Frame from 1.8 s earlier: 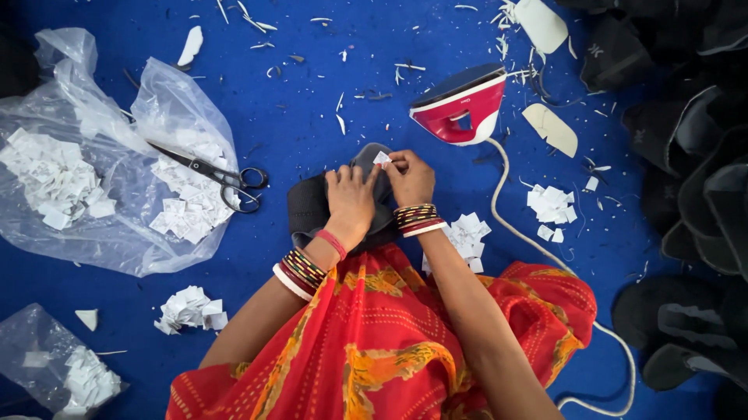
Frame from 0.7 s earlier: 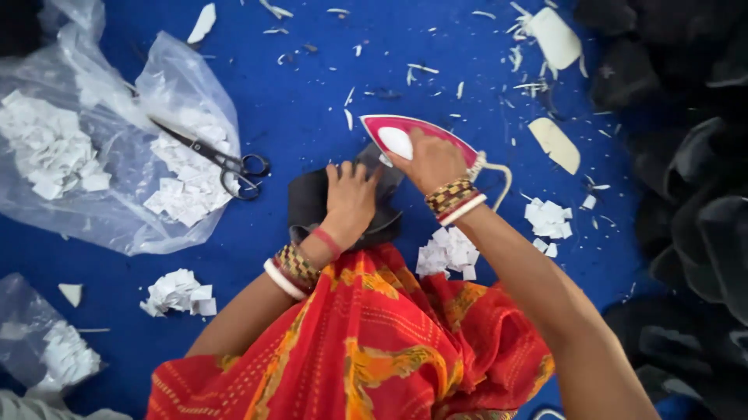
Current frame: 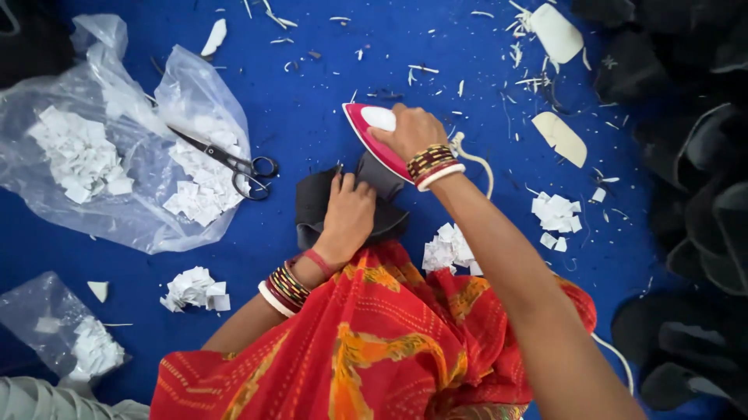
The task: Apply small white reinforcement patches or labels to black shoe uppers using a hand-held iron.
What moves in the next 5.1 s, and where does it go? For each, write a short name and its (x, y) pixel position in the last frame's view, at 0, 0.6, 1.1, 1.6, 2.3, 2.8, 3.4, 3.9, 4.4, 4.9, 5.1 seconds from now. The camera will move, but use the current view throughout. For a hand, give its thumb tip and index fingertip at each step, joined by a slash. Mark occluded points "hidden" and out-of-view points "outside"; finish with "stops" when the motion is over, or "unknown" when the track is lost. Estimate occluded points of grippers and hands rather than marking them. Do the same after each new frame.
pink and white iron: (389, 138) (394, 142) (405, 115) (453, 124) (474, 110) stops
black shoe upper: (348, 205) (348, 207) (357, 208) (372, 219) hidden hidden hidden hidden hidden hidden hidden
black shoe upper: hidden hidden hidden hidden outside outside outside (722, 325) (365, 167) (323, 185) (340, 191)
small white label: (390, 160) (390, 160) (390, 160) (393, 179) hidden hidden hidden hidden hidden hidden hidden
left hand: (369, 202)/(368, 196) (369, 200)/(367, 189) (377, 208)/(371, 195) (369, 211)/(382, 198) (304, 176)/(307, 137) (306, 178)/(316, 161) (333, 190)/(347, 165) (385, 212)/(400, 199) (303, 189)/(329, 166) (284, 172)/(258, 117) (333, 194)/(362, 162)
right hand: (371, 131)/(397, 121) (380, 138)/(411, 126) (390, 119)/(418, 104) (502, 140)/(486, 130) outside (677, 217)/(701, 199) (739, 336)/(739, 326) outside (406, 259)/(387, 199) (346, 218)/(335, 172) (378, 176)/(361, 149)

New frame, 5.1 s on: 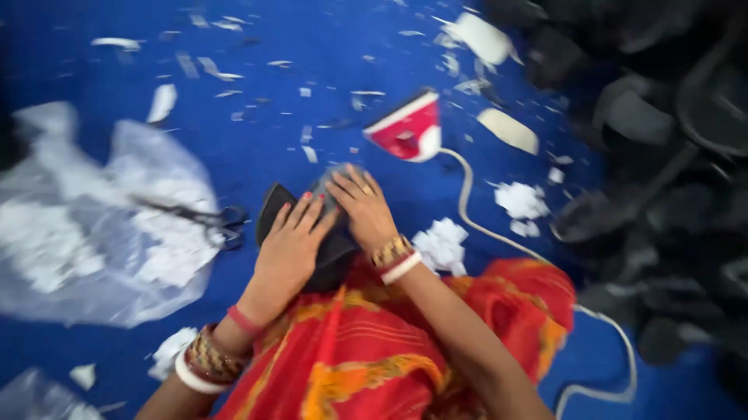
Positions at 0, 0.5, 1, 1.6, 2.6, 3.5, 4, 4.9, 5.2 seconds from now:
pink and white iron: (408, 129) (408, 129) (408, 129) (408, 129) (408, 129) (398, 159) (390, 169) (381, 168) (365, 172)
black shoe upper: (313, 228) (339, 217) (327, 225) (327, 228) (313, 241) (319, 236) (315, 236) (312, 237) (308, 239)
small white label: hidden hidden hidden (415, 197) (358, 188) stops
left hand: (308, 231)/(329, 197) (364, 231)/(304, 170) (361, 231)/(352, 198) (358, 229)/(347, 205) (364, 239)/(351, 191) (361, 235)/(351, 189) (368, 233)/(356, 192) (357, 243)/(350, 214) (354, 243)/(347, 219)
right hand: (349, 206)/(329, 184) (529, 204)/(540, 188) (548, 193)/(551, 186) (424, 195)/(419, 189) (361, 184)/(356, 174) (397, 150)/(420, 150) (363, 179)/(392, 167) (356, 176)/(389, 163) (340, 174)/(369, 160)

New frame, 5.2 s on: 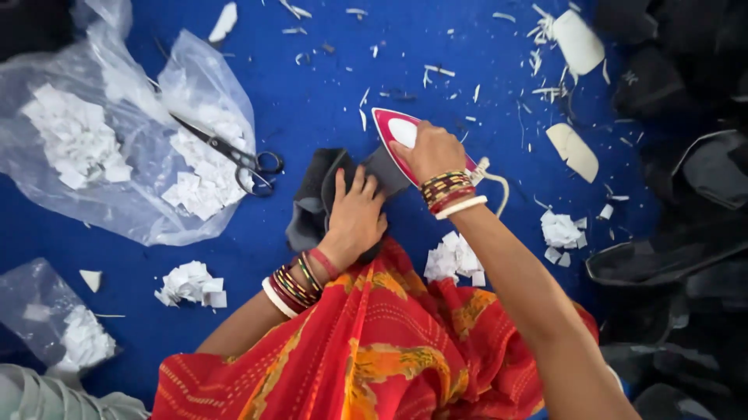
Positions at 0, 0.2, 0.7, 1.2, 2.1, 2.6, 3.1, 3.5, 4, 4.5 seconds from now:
pink and white iron: (418, 146) (417, 145) (412, 142) (424, 144) (491, 121) stops
black shoe upper: (341, 201) (345, 201) (343, 200) (350, 201) (356, 195) outside hidden hidden hidden hidden
black shoe upper: (666, 259) (666, 259) (666, 259) (666, 259) (666, 259) (705, 276) (744, 293) (694, 231) (391, 176) (380, 204)
left hand: (384, 216)/(381, 190) (384, 219)/(383, 191) (383, 216)/(383, 189) (387, 219)/(386, 192) (363, 179)/(373, 165) (261, 153)/(263, 107) unknown
right hand: (390, 141)/(422, 134) (391, 144)/(420, 137) (390, 136)/(419, 131) (404, 130)/(434, 127) (490, 175)/(487, 164) (653, 35)/(651, 13) (715, 295)/(719, 307) (745, 252)/outside (361, 235)/(401, 167) (417, 185)/(405, 157)

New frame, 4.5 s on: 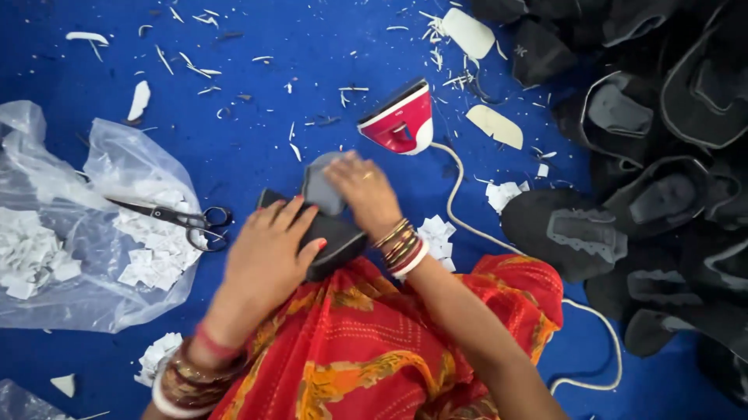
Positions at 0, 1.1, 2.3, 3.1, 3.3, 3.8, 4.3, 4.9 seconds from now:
pink and white iron: (399, 120) (399, 120) (358, 134) (335, 171) (324, 154) (336, 168) (387, 108) (369, 114)
black shoe upper: (316, 222) (305, 227) (306, 229) (300, 235) (299, 225) (298, 231) (304, 221) (310, 230)
small white label: hidden (345, 184) (329, 175) hidden hidden hidden (334, 166) (330, 195)
left hand: (319, 241)/(315, 209) (334, 235)/(325, 199) (337, 225)/(328, 177) (332, 232)/(320, 207) (333, 228)/(319, 203) (333, 227)/(318, 209) (344, 245)/(325, 205) (278, 238)/(271, 205)
right hand: (348, 193)/(327, 172) (349, 180)/(346, 176) (354, 127)/(373, 119) (312, 172)/(333, 150) (304, 152)/(332, 136) (318, 160)/(346, 147) (423, 113)/(405, 113) (350, 231)/(352, 203)

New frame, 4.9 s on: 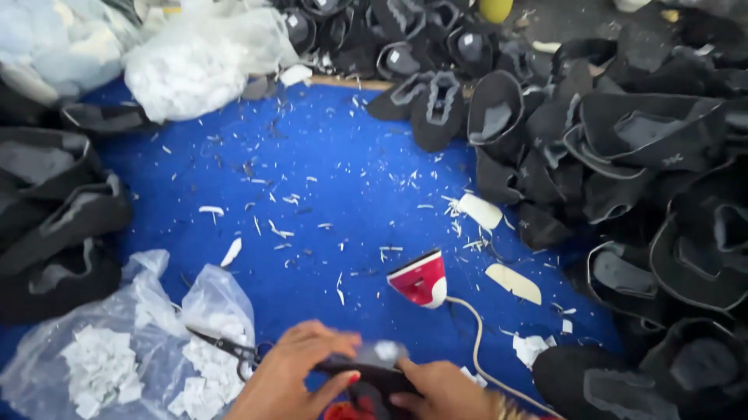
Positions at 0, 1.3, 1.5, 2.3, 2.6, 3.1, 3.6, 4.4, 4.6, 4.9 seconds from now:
pink and white iron: (420, 281) (420, 281) (420, 281) (420, 281) (420, 281) (420, 281) (420, 281) (420, 281) (420, 281) (423, 297)
black shoe upper: (596, 385) outside outside (335, 397) (360, 371) (369, 345) (368, 356) (365, 378) stops
left hand: (348, 374)/(349, 346) (380, 397)/(380, 337) (357, 373)/(380, 346) (353, 348)/(336, 305) (355, 378)/(362, 362) (375, 384)/(377, 359) (380, 381)/(385, 366) (389, 388)/(389, 343) (391, 391)/(389, 343) (395, 391)/(389, 342)
right hand: (397, 388)/(400, 362) outside (438, 374)/(412, 386) (335, 410)/(325, 385) (374, 351)/(365, 344) (288, 349)/(279, 345) (236, 356)/(239, 355) (399, 340)/(404, 341) (399, 340)/(408, 342) (433, 319)/(451, 311)

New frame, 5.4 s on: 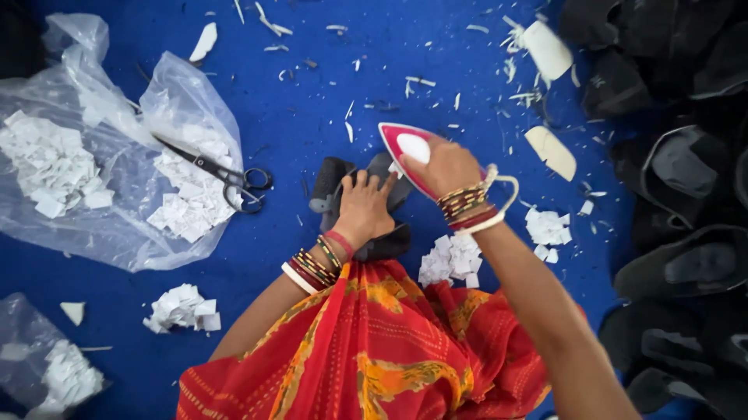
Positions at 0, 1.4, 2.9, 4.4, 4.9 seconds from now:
pink and white iron: (427, 161) (407, 149) (460, 133) stops
black shoe upper: (359, 210) (357, 202) (463, 317) hidden hidden
black shoe upper: (672, 169) (672, 169) (672, 169) (337, 171) (307, 251)
left hand: (392, 218)/(394, 173) (375, 216)/(375, 200) (356, 246)/(373, 193) (287, 160)/(295, 150) (346, 194)/(344, 141)
right hand: (402, 152)/(425, 138) (385, 138)/(412, 137) (458, 267)/(459, 263) (422, 238)/(405, 210) (342, 227)/(321, 199)

